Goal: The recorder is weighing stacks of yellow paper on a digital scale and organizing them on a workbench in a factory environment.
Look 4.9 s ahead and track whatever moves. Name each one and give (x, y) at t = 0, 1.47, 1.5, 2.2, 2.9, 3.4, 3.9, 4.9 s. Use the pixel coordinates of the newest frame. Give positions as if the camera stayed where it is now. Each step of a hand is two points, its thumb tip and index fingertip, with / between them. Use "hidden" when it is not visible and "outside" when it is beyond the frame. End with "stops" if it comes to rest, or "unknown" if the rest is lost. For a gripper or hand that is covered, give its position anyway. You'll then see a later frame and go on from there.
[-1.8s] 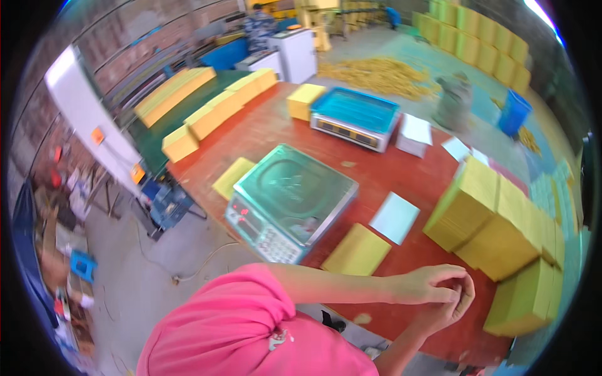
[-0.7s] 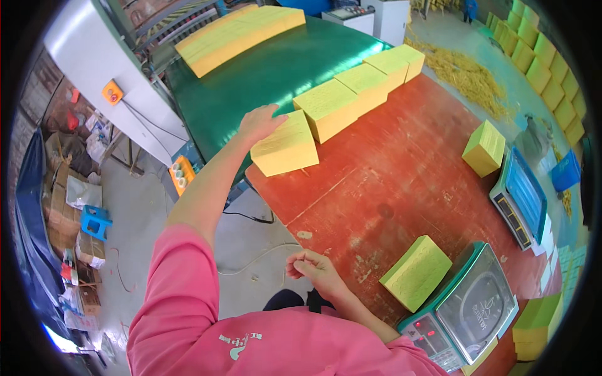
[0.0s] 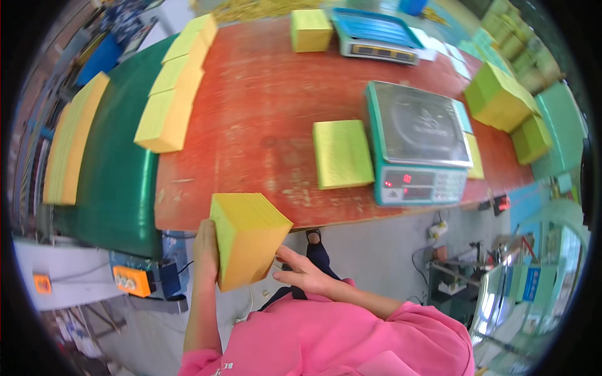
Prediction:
yellow paper stack: (247, 238) (438, 109) (438, 109) (438, 109) (438, 109) (438, 109) (438, 109) (423, 126)
yellow paper stack: (163, 123) (168, 127) (169, 128) (266, 204) (265, 244) (443, 102) (460, 79) (440, 72)
left hand: (214, 221)/(221, 221) (151, 110)/(141, 119) (152, 111)/(145, 121) (215, 228)/(204, 214) (255, 264)/(251, 245) (435, 118)/(437, 99) (470, 61)/(446, 68) (417, 72)/(415, 71)
right hand: (277, 276)/(267, 249) (374, 142)/(368, 117) (351, 151)/(342, 126) (274, 199)/(276, 179) (292, 242)/(294, 218) (475, 120)/(455, 112) (470, 86)/(459, 89) (461, 80)/(438, 77)

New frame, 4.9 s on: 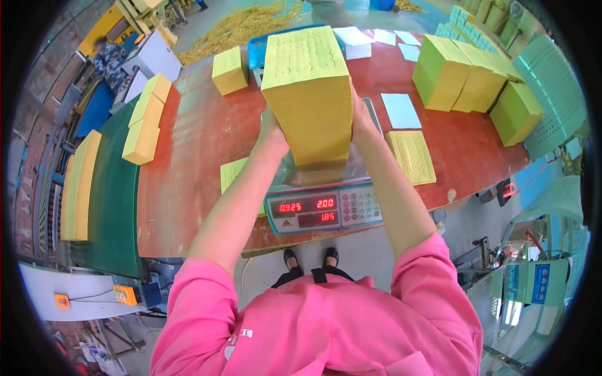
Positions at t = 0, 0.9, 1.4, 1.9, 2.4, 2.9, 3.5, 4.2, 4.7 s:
yellow paper stack: (308, 80) (315, 94) stops
thin bunch of yellow sheets: hidden hidden hidden (421, 156) (417, 149) (457, 178) (461, 168) (303, 38) (313, 55)
left hand: (285, 91)/(295, 87) (188, 251)/(207, 244) (205, 239)/(225, 234) (419, 192)/(421, 185) (412, 178)/(411, 170) (439, 179)/(430, 157) (445, 164)/(447, 160) (264, 28)/(256, 42) (280, 48)/(274, 58)
right hand: (349, 75)/(327, 82) (400, 259)/(386, 247) (416, 261)/(403, 249) (481, 226)/(472, 215) (484, 211)/(475, 203) (460, 192)/(457, 180) (460, 183)/(461, 168) (343, 27)/(344, 9) (341, 45)/(348, 30)

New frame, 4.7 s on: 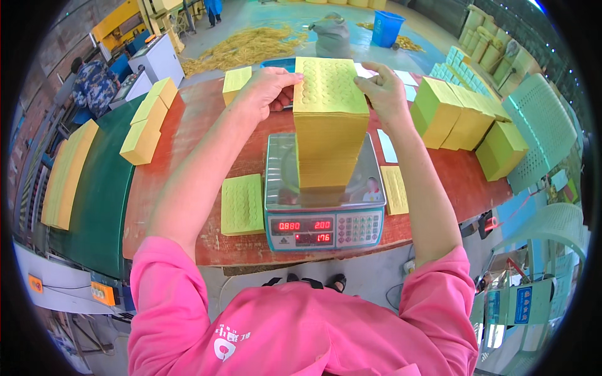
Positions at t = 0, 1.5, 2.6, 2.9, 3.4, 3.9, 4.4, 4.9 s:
yellow paper stack: (325, 170) (325, 170) (327, 190) (351, 195) (445, 197) (476, 183) (482, 174) (487, 161)
yellow paper stack: (330, 132) (330, 132) (326, 137) (350, 140) (446, 163) (486, 150) (491, 145) (500, 143)
left hand: (304, 76)/(296, 84) (221, 226)/(226, 223) (311, 110)/(315, 122) (330, 112)/(336, 128) (440, 144)/(431, 154) (490, 148)/(481, 155) (494, 137)/(481, 143) (417, 153)/(413, 151)
right hand: (356, 81)/(362, 68) (421, 182)/(415, 174) (361, 152)/(354, 144) (368, 230)/(358, 225) (444, 211)/(432, 208) (485, 184)/(482, 181) (478, 184)/(479, 184) (419, 180)/(417, 177)

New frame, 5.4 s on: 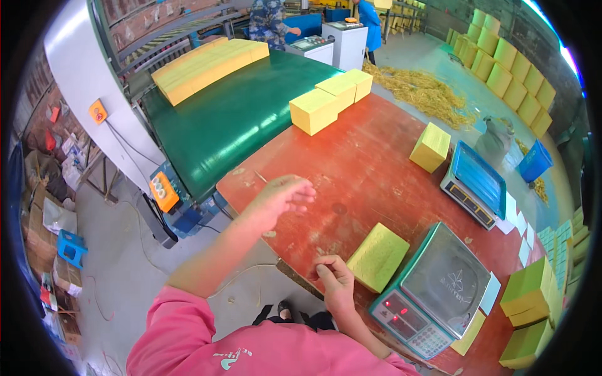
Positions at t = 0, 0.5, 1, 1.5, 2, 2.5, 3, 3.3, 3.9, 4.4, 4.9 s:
yellow paper stack: (313, 111) (313, 111) (313, 111) (322, 121) (319, 189) (309, 245) (308, 258) (286, 272) (453, 317) (468, 272) (460, 280)
yellow paper stack: (338, 92) (338, 92) (338, 92) (347, 94) (358, 150) (347, 198) stops
left hand: (304, 181)/(311, 188) (286, 104)/(284, 110) (326, 84)/(318, 83) (335, 94)/(339, 102) (343, 154)/(354, 150) (308, 184)/(312, 187) (305, 243)/(304, 221) (279, 249)/(287, 236) (453, 290)/(466, 283) (444, 266)/(446, 266) (356, 210)/(354, 170)
right hand: (321, 265)/(318, 262) (301, 213)/(297, 210) (317, 202)/(315, 199) (351, 104)/(359, 107) (361, 179)/(367, 175) (356, 238)/(362, 227) (316, 296)/(311, 286) (301, 304)/(297, 290) (456, 336)/(464, 322) (487, 284)/(492, 271) (459, 291)/(474, 273)

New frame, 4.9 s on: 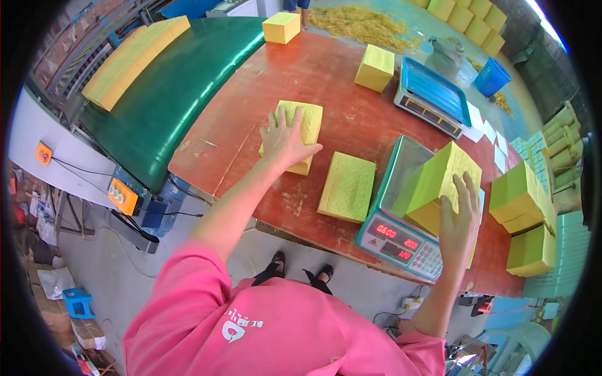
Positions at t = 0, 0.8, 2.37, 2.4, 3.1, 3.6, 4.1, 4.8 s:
yellow paper stack: (444, 190) (441, 209) (441, 209) (441, 209) (441, 209) (436, 192) (441, 190) (441, 190)
yellow paper stack: (293, 136) (257, 188) (470, 156) (470, 156) (464, 154) (464, 140) (475, 163) (475, 163)
left hand: (312, 145)/(297, 104) (222, 210)/(236, 207) (479, 132)/(464, 135) (479, 133)/(463, 135) (445, 139)/(441, 133) (438, 135)/(433, 134) (274, 214)/(284, 217) (306, 230)/(316, 234)
right hand: (447, 201)/(457, 179) (272, 194)/(284, 179) (488, 183)/(480, 172) (487, 183)/(480, 173) (491, 191)/(482, 177) (482, 168)/(464, 157) (438, 300)/(428, 288) (430, 309)/(424, 300)

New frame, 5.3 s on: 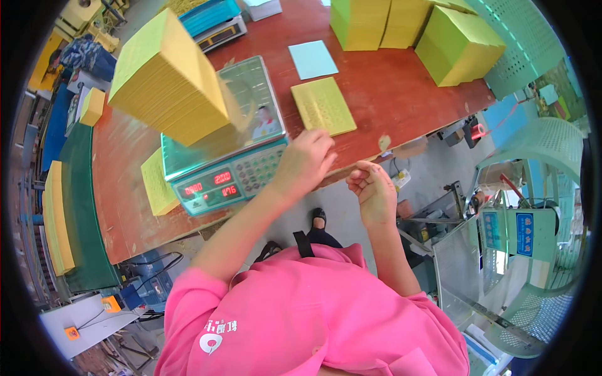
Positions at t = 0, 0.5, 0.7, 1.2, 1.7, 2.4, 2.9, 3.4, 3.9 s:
thin bunch of yellow sheets: (323, 106) (327, 102) (336, 99) (343, 149) (139, 32) (153, 45) (145, 51) hidden hidden
left hand: (331, 160)/(330, 146) (330, 135)/(331, 126) (336, 129)/(335, 126) (309, 159)/(309, 155) (110, 48)/(114, 61) (130, 58)/(130, 74) (111, 95)/(119, 104) (140, 209)/(149, 212) (150, 208)/(159, 212)
right hand: (374, 168)/(360, 164) (392, 164)/(381, 161) (390, 158)/(377, 156) (369, 170)/(362, 154) (162, 12)/outside (177, 30)/(184, 12) (210, 17)/(206, 16) (290, 108)/(279, 105) (309, 117)/(297, 112)

